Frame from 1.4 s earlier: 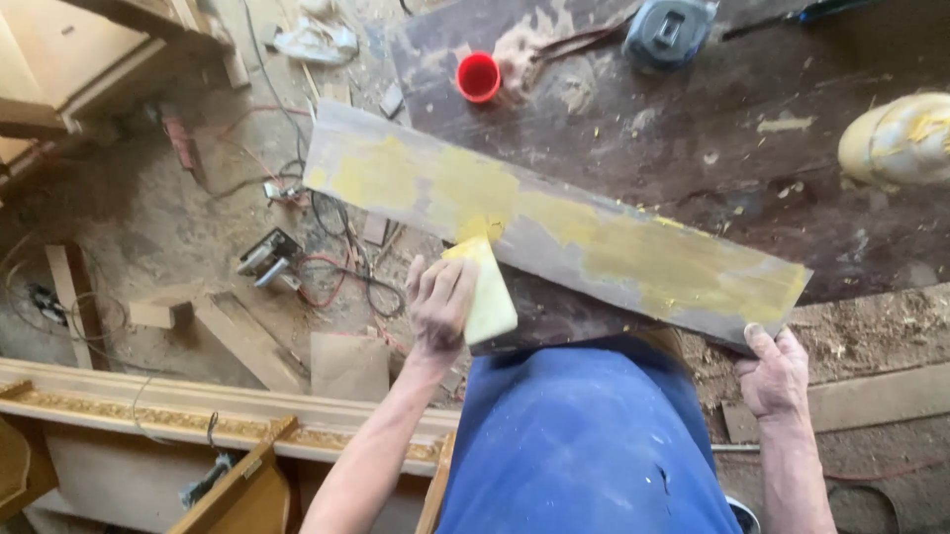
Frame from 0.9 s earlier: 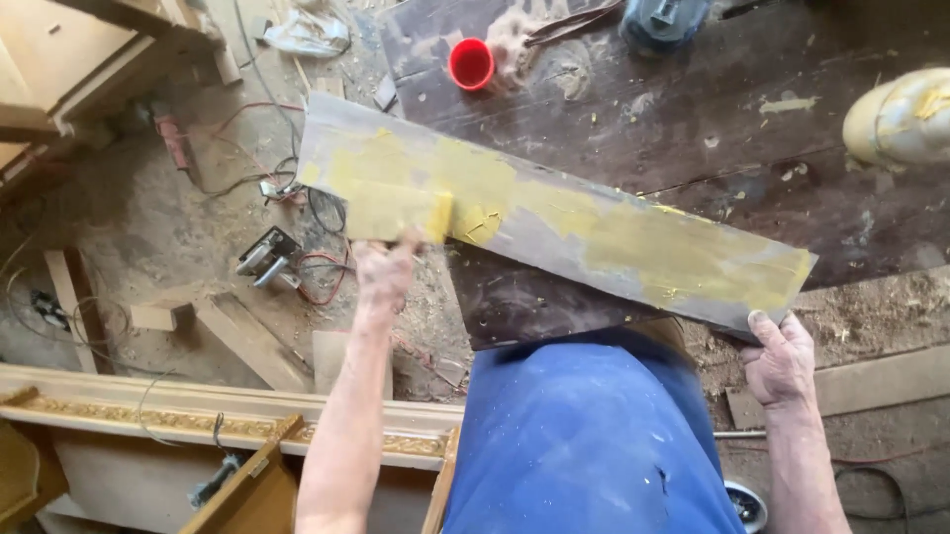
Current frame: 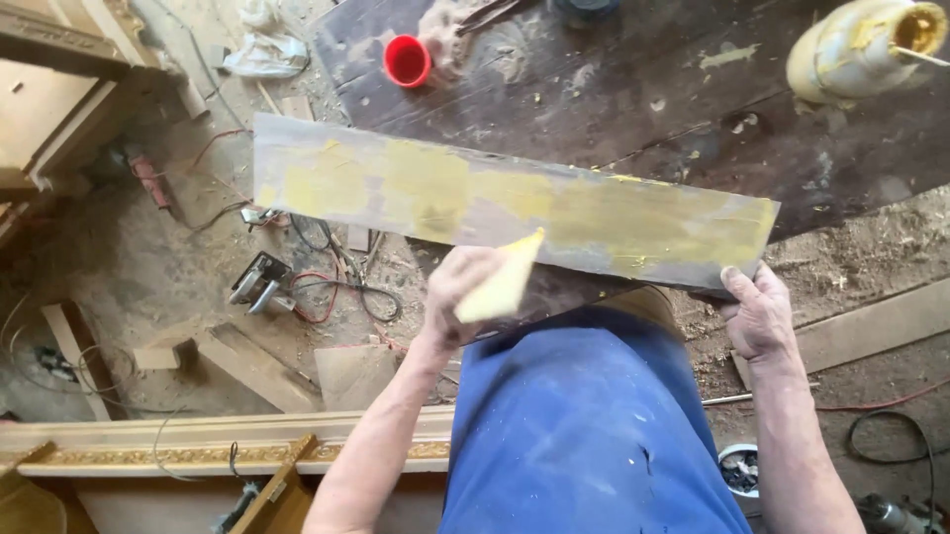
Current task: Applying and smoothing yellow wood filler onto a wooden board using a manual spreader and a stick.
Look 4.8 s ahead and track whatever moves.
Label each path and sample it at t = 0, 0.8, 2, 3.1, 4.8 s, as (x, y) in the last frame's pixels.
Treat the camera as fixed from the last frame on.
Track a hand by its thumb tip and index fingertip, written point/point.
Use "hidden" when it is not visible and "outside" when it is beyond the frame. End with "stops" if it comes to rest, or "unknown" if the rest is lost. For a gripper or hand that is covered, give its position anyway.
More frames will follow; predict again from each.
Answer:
pale yellow rectangular spreader: (502, 279) (438, 257) (501, 268) (476, 182) (548, 210)
left hand: (498, 278)/(503, 259) (456, 267)/(460, 261) (531, 294)/(521, 280) (501, 206)/(500, 202) (536, 224)/(548, 216)

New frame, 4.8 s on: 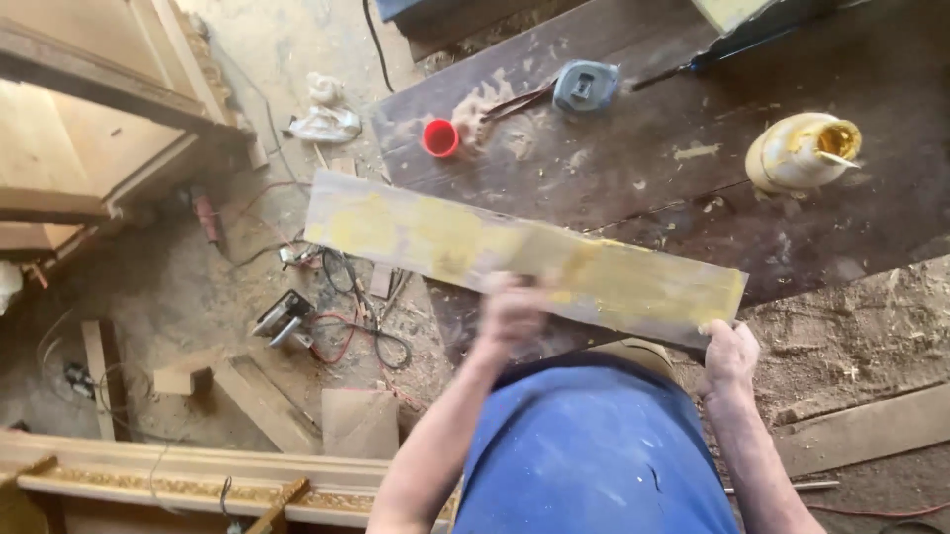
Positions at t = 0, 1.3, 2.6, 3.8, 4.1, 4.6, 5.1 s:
long wooden board with yellow filler patches: (524, 258) (579, 316) (585, 313) (593, 309) stops
pale yellow rectangular spreader: (540, 257) (341, 292) (502, 326) (457, 330) (432, 346) (353, 299) (401, 296)
left hand: (530, 267)/(540, 261) (364, 310)/(370, 302) (499, 340)/(497, 319) (437, 337)/(443, 317) (436, 356)/(422, 336) (376, 309)/(361, 295) (417, 309)/(418, 315)
right hand: (706, 329)/(718, 325) (837, 344)/(807, 329) (803, 333)/(800, 337) (814, 333)/(818, 336) (813, 335)/(813, 336) (816, 338)/(820, 343) (817, 335)/(820, 344)

